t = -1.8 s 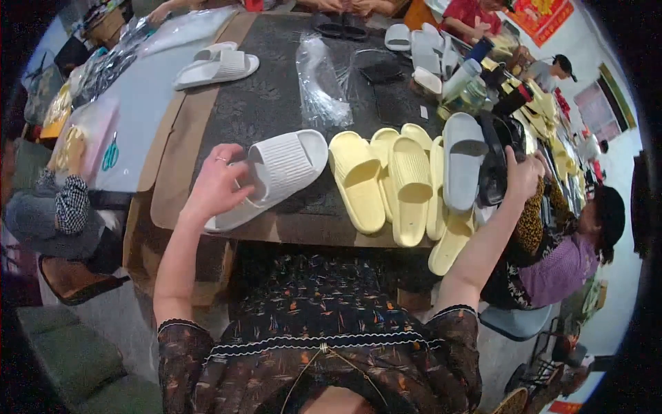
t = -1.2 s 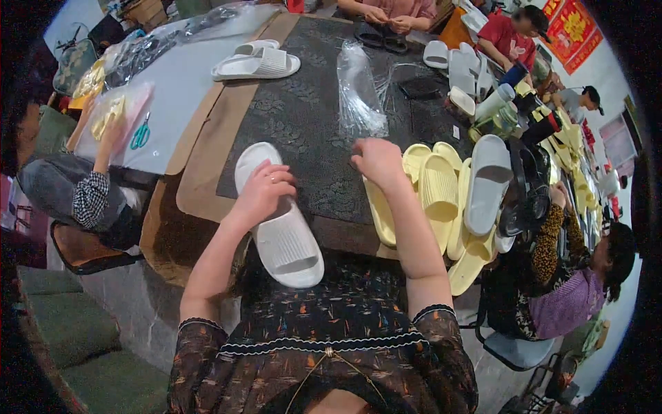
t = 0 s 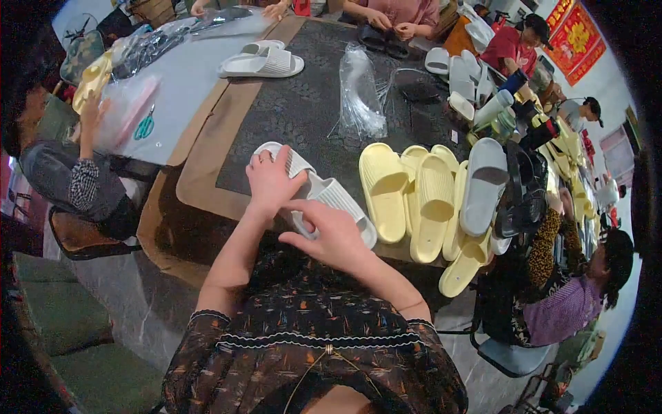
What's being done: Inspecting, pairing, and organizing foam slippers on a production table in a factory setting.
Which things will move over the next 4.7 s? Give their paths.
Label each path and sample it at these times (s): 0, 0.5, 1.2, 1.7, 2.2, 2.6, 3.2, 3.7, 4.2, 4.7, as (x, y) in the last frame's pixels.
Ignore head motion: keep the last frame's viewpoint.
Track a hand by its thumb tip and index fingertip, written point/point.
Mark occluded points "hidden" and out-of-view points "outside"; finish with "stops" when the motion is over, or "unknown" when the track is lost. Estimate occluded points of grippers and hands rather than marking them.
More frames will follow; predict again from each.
white ribbed foam slipper: (292, 180) (266, 174) (287, 200) (288, 200) (289, 202) (282, 208) stops
thin clear plastic tie: hidden hidden hidden hidden (308, 251) (291, 206) (297, 148) (292, 145) (327, 139) (341, 164)
left hand: (302, 173)/(287, 147) (277, 159)/(256, 139) (306, 184)/(300, 158) (306, 206)/(308, 185) (290, 186)/(280, 176) (282, 155)/(271, 151) (296, 144)/(294, 143) (288, 138)/(291, 140) (319, 139)/(318, 137) (341, 165)/(339, 165)
right hand: (286, 236)/(291, 209) (311, 238)/(327, 229) (343, 201)/(340, 179) (330, 208)/(319, 216) (313, 244)/(311, 258) (295, 202)/(290, 212) (317, 218)/(314, 227) (404, 210)/(400, 209) (337, 210)/(338, 218) (330, 197)/(330, 194)

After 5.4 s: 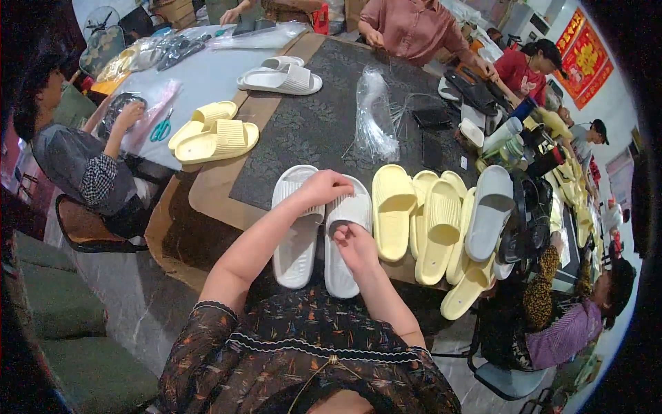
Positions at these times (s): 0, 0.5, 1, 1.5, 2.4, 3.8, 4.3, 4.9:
thin clear plastic tie: (352, 194) (351, 193) (350, 194) (339, 177) (328, 172) (339, 170) stops
left hand: (350, 190)/(349, 190) (350, 190)/(351, 190) (349, 190)/(349, 189) (335, 166)/(338, 166) (324, 158)/(326, 151) (332, 167)/(335, 164) (335, 170)/(338, 167) (335, 171)/(337, 170)
right hand: (346, 224)/(345, 220) (339, 222)/(344, 217) (343, 222)/(345, 219) (351, 211)/(348, 205) (341, 178)/(339, 174) (344, 175)/(343, 177) stops

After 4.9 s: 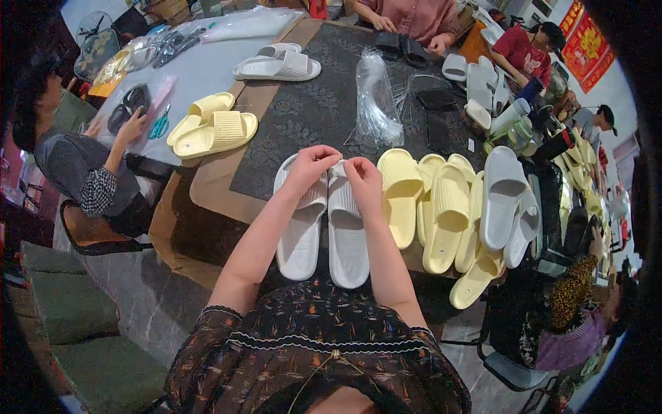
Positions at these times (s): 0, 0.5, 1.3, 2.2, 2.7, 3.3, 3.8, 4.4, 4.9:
thin clear plastic tie: (342, 160) (343, 162) hidden (334, 165) (334, 160) (338, 169) (343, 169) (338, 172) (334, 174)
right hand: (346, 163)/(346, 165) (346, 165)/(345, 166) (346, 167)/(347, 168) (341, 164)/(342, 165) (342, 160)/(344, 157) (428, 128)/(451, 134) (428, 135)/(455, 137) (428, 133)/(450, 140) (427, 133)/(453, 134)

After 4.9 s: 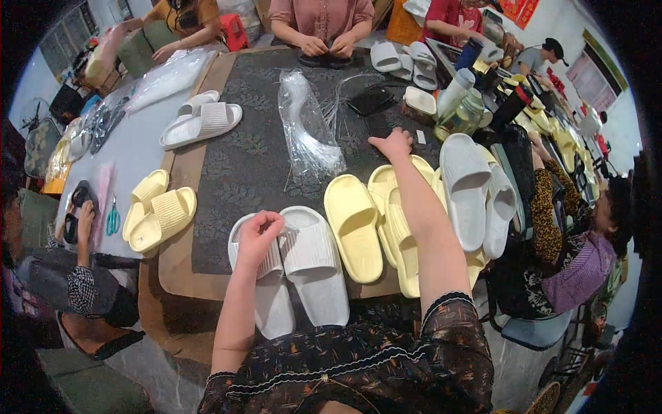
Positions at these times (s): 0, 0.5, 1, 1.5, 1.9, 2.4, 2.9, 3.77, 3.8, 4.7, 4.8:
thin clear plastic tie: (282, 228) (283, 227) (282, 227) (281, 219) (279, 212) (278, 204) (279, 206) (282, 210) (281, 210) (285, 213) (286, 212)
left hand: (281, 222)/(281, 222) (281, 223)/(281, 223) (281, 223)/(281, 223) (283, 222)/(284, 220) (286, 211)/(289, 210) (270, 202)/(275, 200) (269, 206)/(275, 204) (276, 207)/(280, 204) (275, 207)/(279, 204) (282, 211)/(283, 210) (280, 209)/(283, 208)
right hand: (371, 140)/(399, 131) (371, 141)/(398, 128) (370, 141)/(402, 133) (369, 139)/(396, 135) (317, 142)/(331, 117) (280, 208)/(281, 197) (212, 234)/(204, 202) (288, 211)/(289, 211) stops

